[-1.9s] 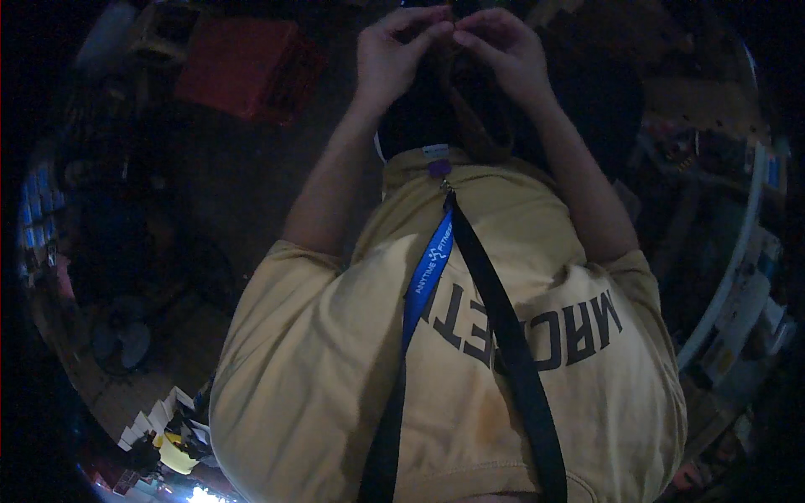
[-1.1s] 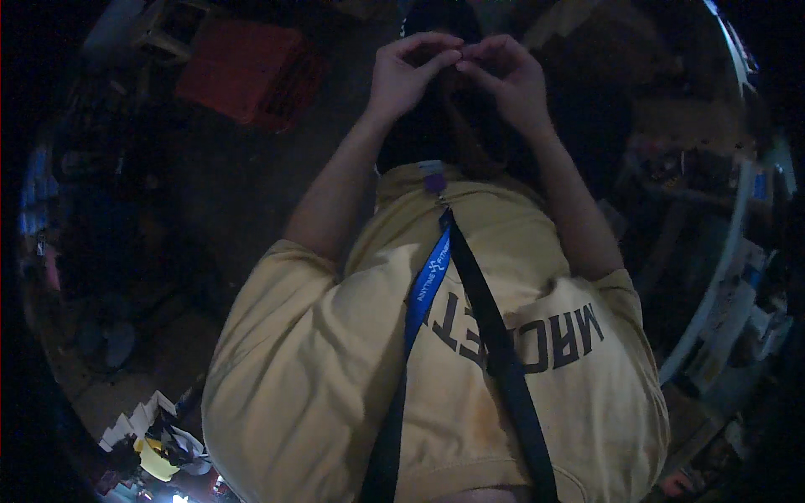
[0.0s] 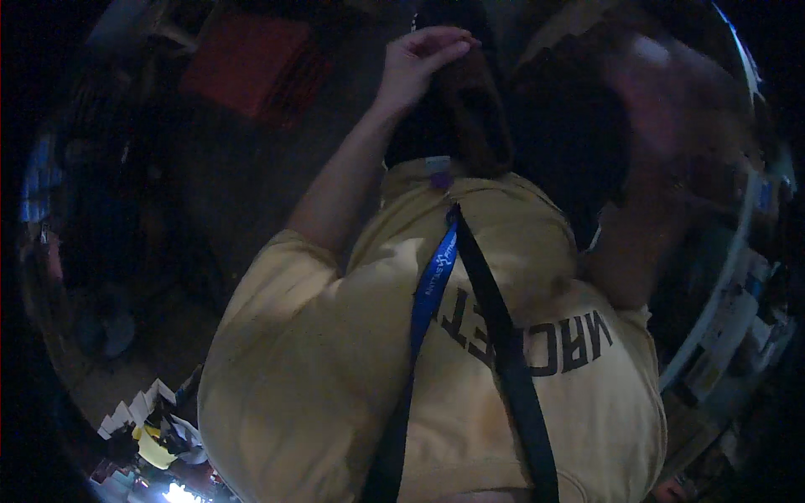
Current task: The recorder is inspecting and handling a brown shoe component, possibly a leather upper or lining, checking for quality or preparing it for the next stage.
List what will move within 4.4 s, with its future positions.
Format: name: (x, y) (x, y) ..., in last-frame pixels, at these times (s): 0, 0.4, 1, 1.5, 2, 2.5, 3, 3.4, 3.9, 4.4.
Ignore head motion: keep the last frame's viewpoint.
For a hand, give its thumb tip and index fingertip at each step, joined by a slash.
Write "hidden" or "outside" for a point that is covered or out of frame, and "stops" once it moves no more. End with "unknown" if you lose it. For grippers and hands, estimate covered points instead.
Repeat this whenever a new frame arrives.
left hand: (472, 48)/(475, 36) (464, 53)/(467, 38) (458, 51)/(461, 37) (471, 39)/(480, 28) (468, 40)/(473, 30) (466, 43)/(467, 33) (475, 41)/(474, 33) (467, 28)/(469, 27) (474, 47)/(473, 36) (473, 42)/(474, 35)
right hand: (565, 85)/(574, 82) (528, 312)/(534, 296) (482, 59)/(477, 48) (498, 38)/(497, 31) (505, 29)/(503, 21) (487, 45)/(483, 34) (488, 53)/(482, 47) (481, 47)/(483, 40) (485, 48)/(484, 41) (489, 57)/(482, 47)

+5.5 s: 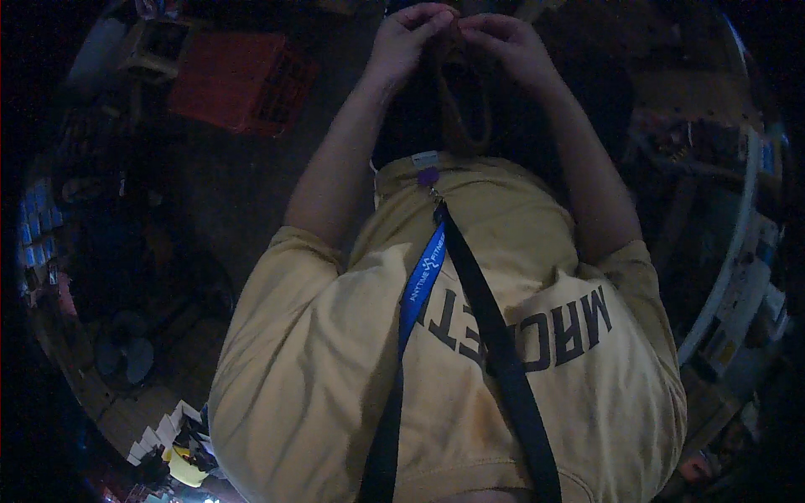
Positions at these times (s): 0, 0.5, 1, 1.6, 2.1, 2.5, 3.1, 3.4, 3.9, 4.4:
left hand: (447, 12)/(452, 15) (451, 16)/(451, 15) (452, 21)/(447, 20) (453, 19)/(451, 17) (444, 18)/(443, 15) (448, 16)/(447, 17) (446, 19)/(440, 15) (444, 23)/(440, 17) (445, 47)/(442, 38) (443, 35)/(439, 31)
right hand: (466, 35)/(460, 27) (465, 37)/(462, 29) (467, 34)/(463, 27) (472, 38)/(465, 29) (484, 38)/(489, 32) (473, 26)/(461, 26) (461, 37)/(461, 32) (463, 37)/(460, 32) (465, 37)/(465, 30) (453, 32)/(458, 23)

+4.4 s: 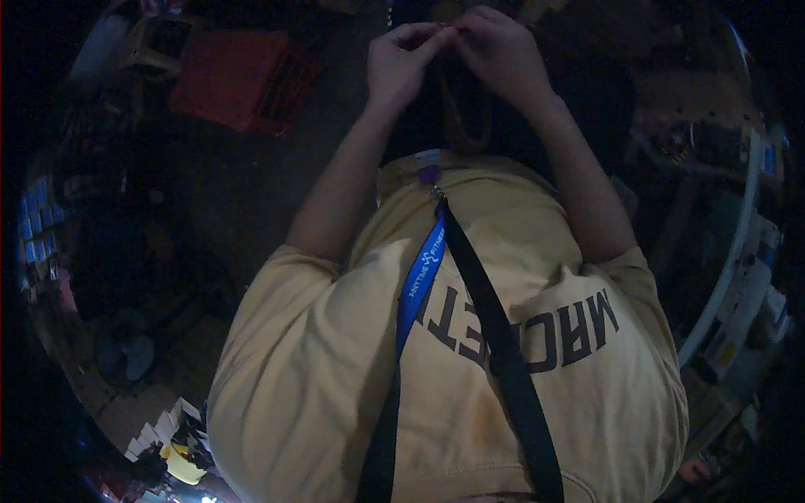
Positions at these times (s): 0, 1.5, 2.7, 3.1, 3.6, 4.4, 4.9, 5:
left hand: (445, 33)/(441, 29) (443, 33)/(436, 26) (444, 36)/(431, 24) (448, 31)/(442, 17) (449, 33)/(431, 7) (446, 34)/(439, 15) (445, 31)/(431, 5) (447, 32)/(430, 5)

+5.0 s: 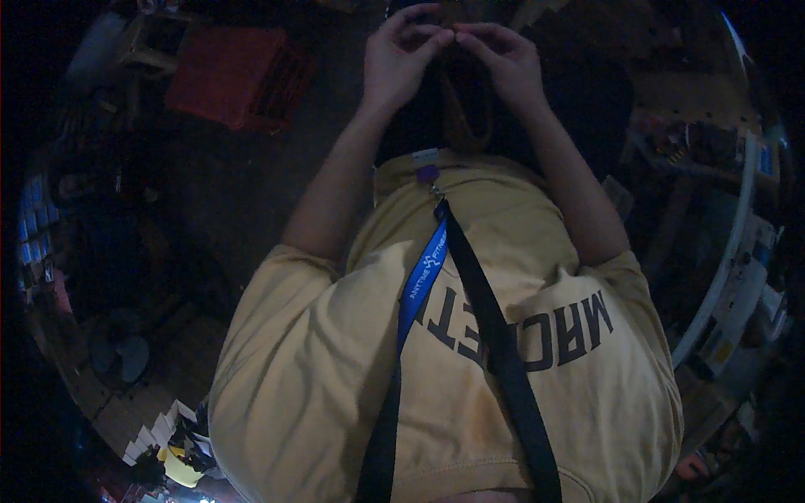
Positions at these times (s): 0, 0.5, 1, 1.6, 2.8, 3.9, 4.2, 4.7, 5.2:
left hand: (449, 31)/(433, 5) (448, 33)/(440, 10) (449, 28)/(443, 7) (445, 29)/(438, 6) (446, 28)/(442, 20) (443, 26)/(447, 24) (449, 33)/(449, 29) (441, 26)/(428, 11) (447, 33)/(435, 24)

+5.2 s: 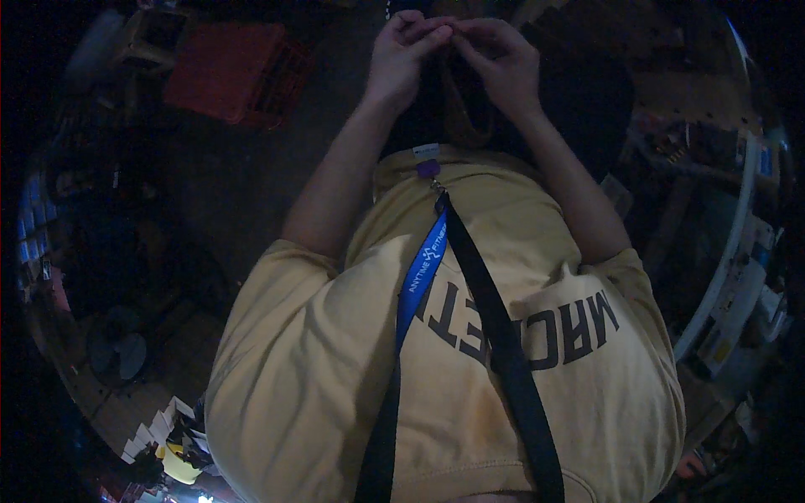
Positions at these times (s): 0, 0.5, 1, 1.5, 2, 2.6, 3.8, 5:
left hand: (447, 29)/(435, 20) (438, 22)/(422, 14) (438, 21)/(419, 14) (440, 16)/(422, 7) (449, 25)/(431, 13) (445, 22)/(430, 11) (453, 27)/(444, 15) (460, 27)/(452, 18)
right hand: (460, 40)/(464, 24) (454, 41)/(456, 25) (449, 30)/(464, 22) (448, 31)/(468, 27) (456, 42)/(461, 29) (467, 37)/(463, 25) (462, 38)/(460, 26) (485, 23)/(472, 25)

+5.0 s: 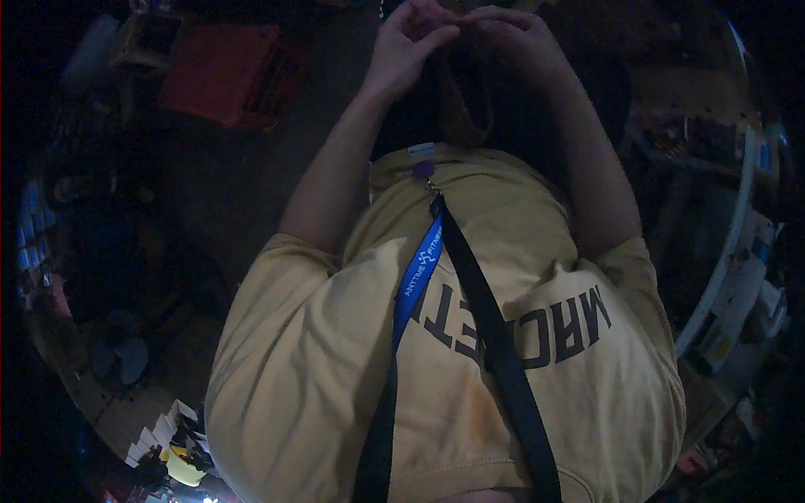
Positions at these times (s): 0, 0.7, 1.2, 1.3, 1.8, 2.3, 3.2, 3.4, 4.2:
left hand: (451, 24)/(443, 15) (451, 24)/(448, 21) (445, 24)/(442, 22) (444, 25)/(440, 21) (444, 31)/(439, 13) (455, 24)/(452, 19) (454, 34)/(455, 27) stops
right hand: (475, 19)/(463, 22) (463, 25)/(461, 21) (460, 26)/(460, 23) (459, 25)/(457, 22) (455, 22)/(461, 20) (469, 21)/(480, 6) (471, 28)/(482, 24) (474, 25)/(486, 22) (478, 27)/(496, 25)

